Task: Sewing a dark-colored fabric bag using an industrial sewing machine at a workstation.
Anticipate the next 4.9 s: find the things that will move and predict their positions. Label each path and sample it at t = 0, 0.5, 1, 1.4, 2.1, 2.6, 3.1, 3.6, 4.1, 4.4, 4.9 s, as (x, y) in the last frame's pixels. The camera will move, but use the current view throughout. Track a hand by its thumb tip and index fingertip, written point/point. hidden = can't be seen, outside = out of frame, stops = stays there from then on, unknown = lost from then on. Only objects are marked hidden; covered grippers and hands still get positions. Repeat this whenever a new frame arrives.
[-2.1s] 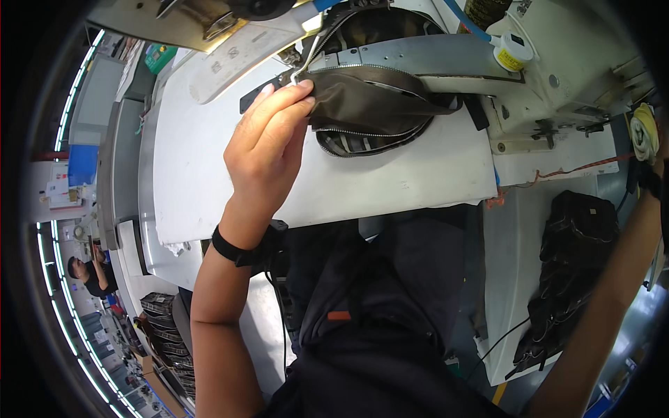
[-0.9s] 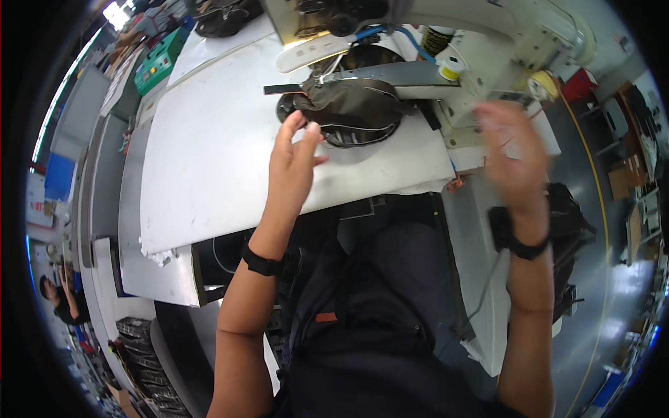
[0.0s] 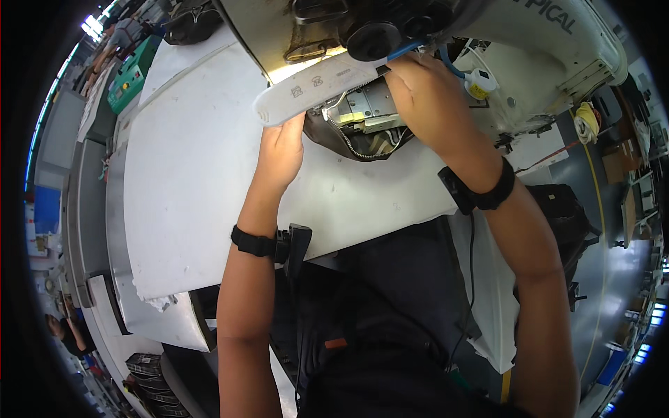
dark olive zippered fabric bag with plaid lining: (355, 120) (366, 109) (361, 110) (343, 110) (345, 120) (336, 116) (338, 135) (332, 145) (329, 152) (327, 151) (327, 143)
left hand: (295, 97)/(305, 86) (316, 77)/(325, 73) (305, 110)/(288, 94) (351, 133)/(287, 109) (319, 138)/(298, 120) (302, 112)/(299, 100) (307, 119)/(303, 98) (308, 124)/(303, 101) (313, 122)/(308, 104) stops
right hand: (391, 77)/(382, 61) (387, 127)/(387, 101) (349, 110)/(377, 102) (338, 103)/(377, 99) (338, 94)/(373, 88) (332, 150)/(345, 145) (325, 136)/(325, 157) (328, 138)/(325, 160) (332, 136)/(325, 153) (330, 134)/(321, 145) (335, 102)/(359, 163)

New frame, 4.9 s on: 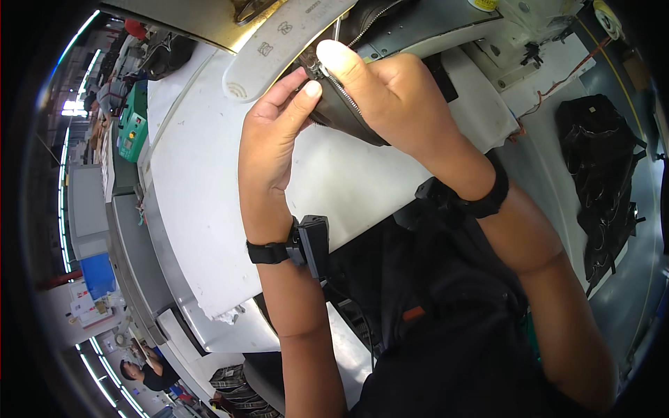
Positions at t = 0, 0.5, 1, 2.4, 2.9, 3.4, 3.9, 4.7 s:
dark olive zippered fabric bag with plaid lining: (343, 104) (342, 106) (341, 109) (343, 85) (320, 140) (352, 181) (345, 167) (341, 158)
left hand: (316, 84)/(310, 75) (312, 82)/(308, 72) (314, 87)/(312, 77) (315, 98)/(300, 90) (229, 108)/(239, 104) (286, 164)/(269, 149) (373, 214)/(365, 207) (372, 201)/(351, 172)
right hand: (330, 57)/(384, 114) (354, 97)/(351, 107) (350, 106)/(346, 114) (380, 111)/(367, 95) (308, 218)/(354, 170) (400, 238)/(422, 230) (405, 209)/(403, 196) (381, 178)/(379, 162)

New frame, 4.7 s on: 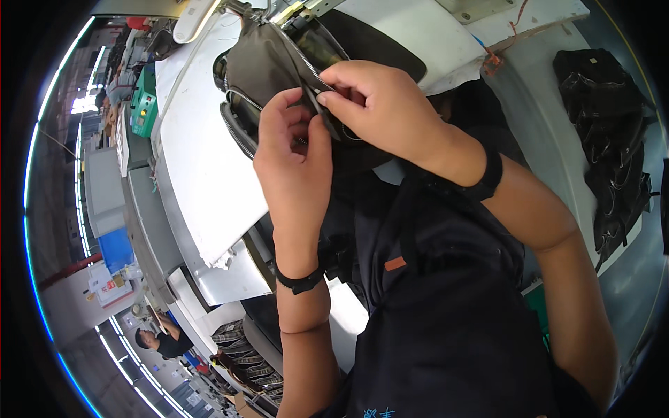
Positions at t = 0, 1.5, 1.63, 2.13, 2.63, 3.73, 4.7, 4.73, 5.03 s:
dark olive zippered fabric bag with plaid lining: (287, 84) (284, 84) (283, 89) (279, 88) (283, 90) (296, 90) (327, 89) (328, 90) (316, 93)
left hand: (318, 119)/(298, 95) (339, 120)/(322, 104) (349, 125)/(326, 102) (359, 144)/(336, 114) (371, 160)/(351, 126) (272, 65)/(286, 46) (293, 76)/(306, 74) (292, 77)/(305, 74) (267, 64)/(276, 58)
right hand: (326, 99)/(326, 86) (339, 103)/(332, 96) (343, 96)/(335, 96) (323, 101)/(335, 112) (316, 101)/(347, 122) (324, 109)/(353, 130) (318, 107)/(339, 122) (318, 106)/(339, 122) (318, 107)/(326, 120)

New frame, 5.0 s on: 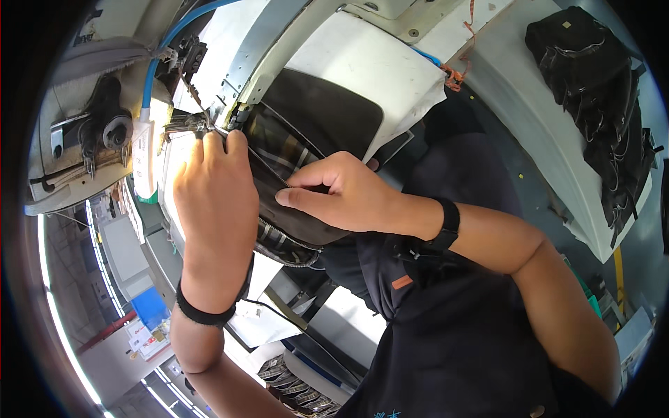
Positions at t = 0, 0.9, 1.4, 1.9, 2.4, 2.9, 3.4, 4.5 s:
dark olive zippered fabric bag with plaid lining: (280, 183) (259, 179) (262, 183) (262, 188) (256, 187) (258, 187) (258, 188) (247, 192)
left hand: (229, 165)/(234, 159) (260, 226)/(228, 205) (250, 257)/(228, 233) (253, 196)/(258, 212) (211, 214)/(225, 221) (221, 209)/(234, 217) (227, 207)/(239, 216) (213, 215)/(222, 226)
right hand: (284, 200)/(297, 204) (287, 193)/(305, 214) (294, 195)/(334, 199) (295, 194)/(322, 199) (292, 200)/(334, 199) (295, 203)/(325, 200) (296, 200)/(322, 195) (294, 202)/(328, 226)

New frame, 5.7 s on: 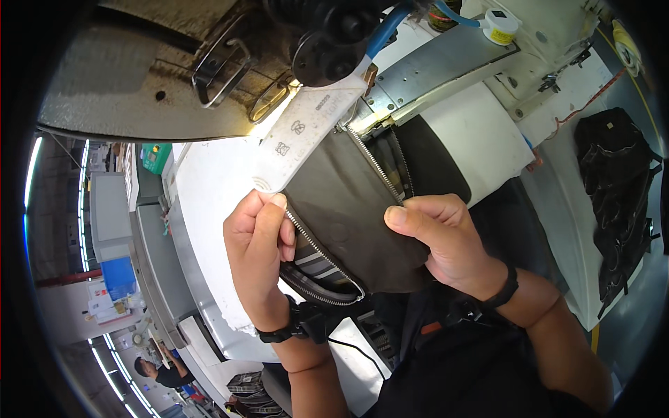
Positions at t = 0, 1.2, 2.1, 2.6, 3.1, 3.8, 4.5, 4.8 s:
dark olive zippered fabric bag with plaid lining: (347, 209) (346, 198) (339, 186) (337, 184) (338, 178) (342, 183) stops
left hand: (275, 197)/(287, 212) (260, 163)/(278, 171) (255, 146)/(272, 152) (254, 144)/(270, 151) (248, 146)/(258, 151) (382, 238)/(364, 224) (390, 257)/(394, 279) (384, 246)/(400, 236)
right hand: (391, 212)/(403, 245) (363, 173)/(387, 202) (366, 176)/(363, 173) (364, 171)/(363, 176) (374, 173)/(382, 177) (387, 240)/(400, 212) (392, 220)/(390, 211) (395, 212)/(391, 216)

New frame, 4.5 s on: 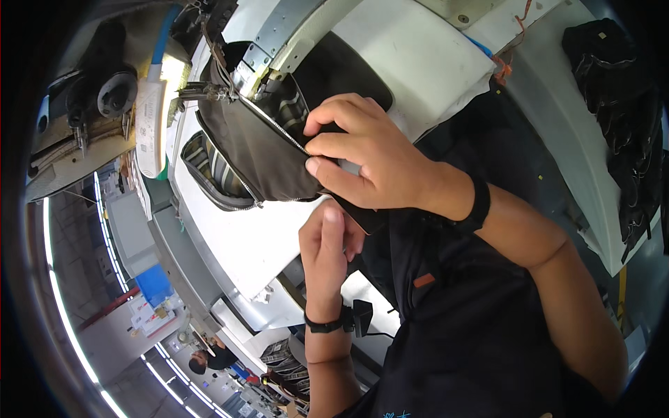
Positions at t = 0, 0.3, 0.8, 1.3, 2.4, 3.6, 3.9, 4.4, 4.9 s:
dark olive zippered fabric bag with plaid lining: (261, 141) (266, 144) (265, 146) (258, 142) (250, 143) (244, 148) (246, 147) (240, 142) (244, 140)
left hand: (331, 205)/(348, 227) (325, 194)/(349, 181) (324, 191)/(347, 174) (339, 194)/(350, 197) (274, 163)/(261, 138) (329, 196)/(281, 137) (326, 187)/(281, 135) (288, 144)/(257, 110) (275, 129)/(253, 111)
right hand: (319, 167)/(319, 157) (323, 157)/(328, 162) (306, 156)/(321, 162) (308, 165)/(309, 155) (299, 162)/(316, 161) (297, 168)/(313, 171) (296, 160)/(311, 163) (280, 122)/(296, 132) (265, 109)/(279, 119)

